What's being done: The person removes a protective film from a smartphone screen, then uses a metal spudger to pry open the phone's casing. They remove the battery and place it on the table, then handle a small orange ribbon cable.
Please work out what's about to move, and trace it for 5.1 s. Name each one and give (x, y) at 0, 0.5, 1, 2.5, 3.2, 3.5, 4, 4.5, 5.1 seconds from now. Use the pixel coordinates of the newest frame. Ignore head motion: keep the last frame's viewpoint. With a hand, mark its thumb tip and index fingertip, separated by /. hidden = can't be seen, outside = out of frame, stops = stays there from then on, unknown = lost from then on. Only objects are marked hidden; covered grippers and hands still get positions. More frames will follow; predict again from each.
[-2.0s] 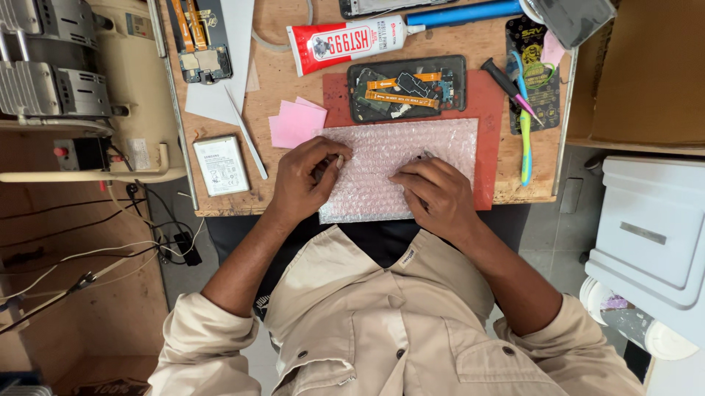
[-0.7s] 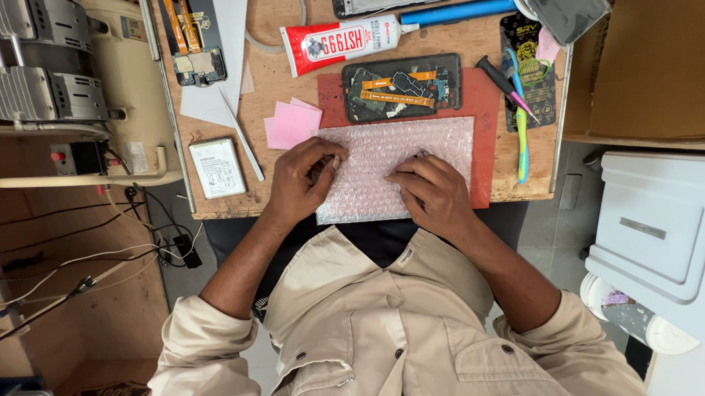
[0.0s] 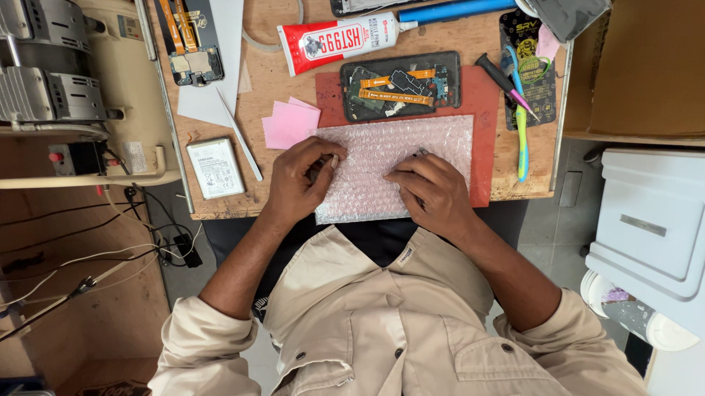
left hand: (331, 162)/(340, 154) (330, 162)/(340, 154) (330, 162)/(340, 154) (349, 189)/(361, 169) (361, 188)/(363, 171) (357, 184)/(364, 170) (355, 185)/(370, 163) (348, 182)/(368, 158) (349, 183)/(367, 161)
right hand: (404, 187)/(390, 177) (403, 186)/(390, 177) (403, 187)/(389, 177) (396, 187)/(389, 179) (385, 191)/(382, 177) (382, 190)/(379, 174) (385, 188)/(381, 171) stops

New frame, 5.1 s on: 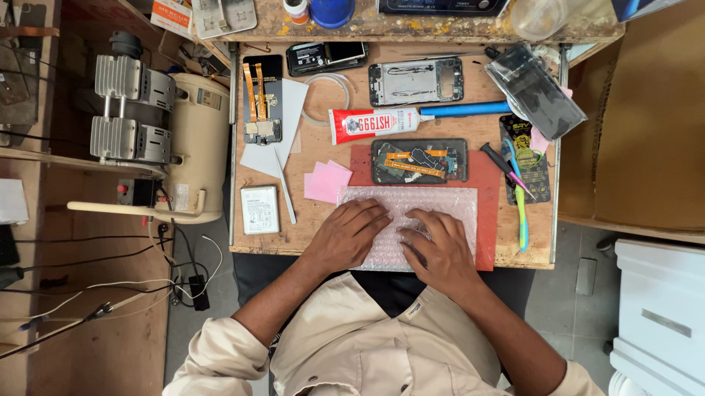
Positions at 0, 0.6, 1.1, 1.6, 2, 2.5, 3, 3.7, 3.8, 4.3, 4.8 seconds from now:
long orange ribbon cable: (414, 167) (414, 167) (414, 167) (414, 167) (414, 167) (414, 167) (406, 189) (395, 223) (397, 250) (406, 269) (403, 265)
blue and green toothbrush: (519, 194) (519, 194) (504, 171) (506, 205) (501, 207) (489, 192) stops
left hand: (371, 235)/(388, 217) (371, 236)/(390, 217) (369, 236)/(387, 218) (368, 235)/(385, 217) (365, 236)/(380, 218) (358, 177)/(356, 171) (385, 165)/(384, 147) (393, 206)/(397, 221) (401, 230)/(402, 239) (414, 247)/(418, 254) (414, 245)/(411, 255)
right hand: (405, 245)/(403, 230) (424, 238)/(418, 225) (503, 192)/(512, 179) (519, 191)/(521, 177) (497, 202)/(503, 184) (422, 179)/(427, 161) (443, 169)/(437, 154) (412, 238)/(412, 216) (419, 239)/(420, 217) (420, 237)/(415, 231) (420, 235)/(416, 229)

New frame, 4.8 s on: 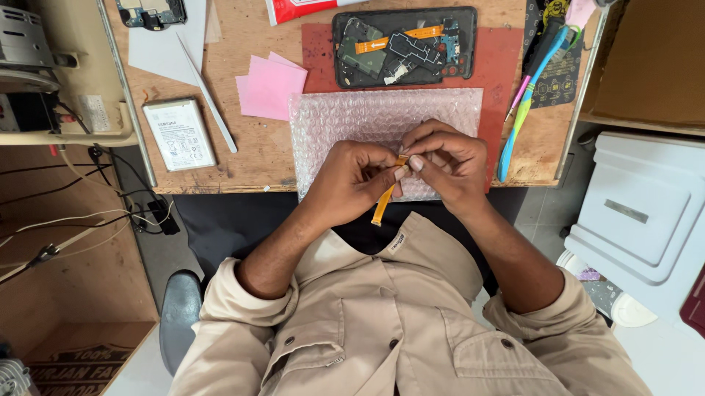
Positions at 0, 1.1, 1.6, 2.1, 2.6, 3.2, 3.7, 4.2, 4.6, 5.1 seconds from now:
long orange ribbon cable: (387, 192) (394, 162) (392, 161) (392, 163) (391, 167) (398, 177) (355, 140) (361, 143) (365, 134) (357, 146)
left hand: (403, 171)/(399, 183) (384, 169)/(387, 170) (382, 168)/(388, 168) (380, 169)/(386, 172) (379, 175)/(391, 189) (388, 190)/(402, 200) (389, 148)/(398, 139) (391, 153)/(399, 144) (391, 152)/(395, 145) (394, 157)/(392, 152)
right hand: (411, 157)/(405, 150) (406, 160)/(400, 157) (403, 162)/(398, 156) (406, 161)/(399, 158) (431, 141)/(427, 142) (431, 139)/(424, 140) (410, 162)/(406, 149) (412, 157)/(407, 150) (407, 162)/(408, 156) (404, 164)/(404, 156)

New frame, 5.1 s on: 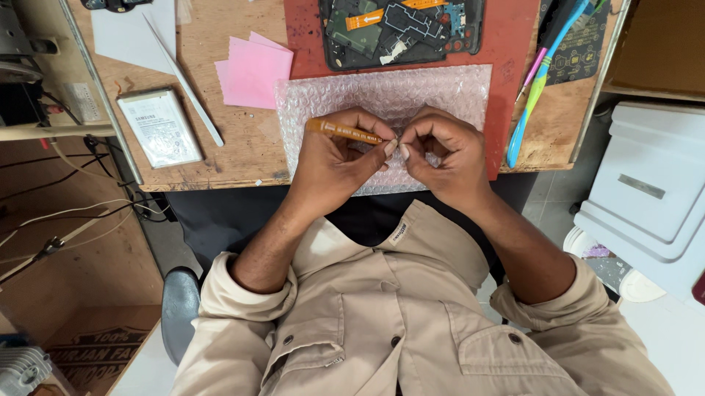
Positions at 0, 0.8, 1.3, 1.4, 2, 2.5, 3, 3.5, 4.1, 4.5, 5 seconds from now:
long orange ribbon cable: (352, 133) (357, 131) (348, 127) (349, 128) (349, 138) (317, 103) (410, 19) (391, 25) stops
left hand: (393, 145)/(390, 140) (387, 147)/(387, 130) (386, 147)/(380, 126) (387, 147)/(379, 127) (381, 150)/(379, 135) (355, 96)/(355, 84) (392, 41)/(381, 17) (296, 253)/(292, 223) (275, 327)/(276, 301) (273, 318)/(276, 300) (269, 315)/(274, 292)
right hand: (404, 151)/(404, 143) (397, 151)/(399, 147) (401, 150)/(403, 148) (401, 150)/(404, 147) (414, 135)/(413, 135) (409, 141)/(423, 144) (411, 145)/(416, 135) (421, 140)/(420, 133) (406, 157)/(401, 150) (407, 166)/(399, 158) (402, 168)/(396, 162)

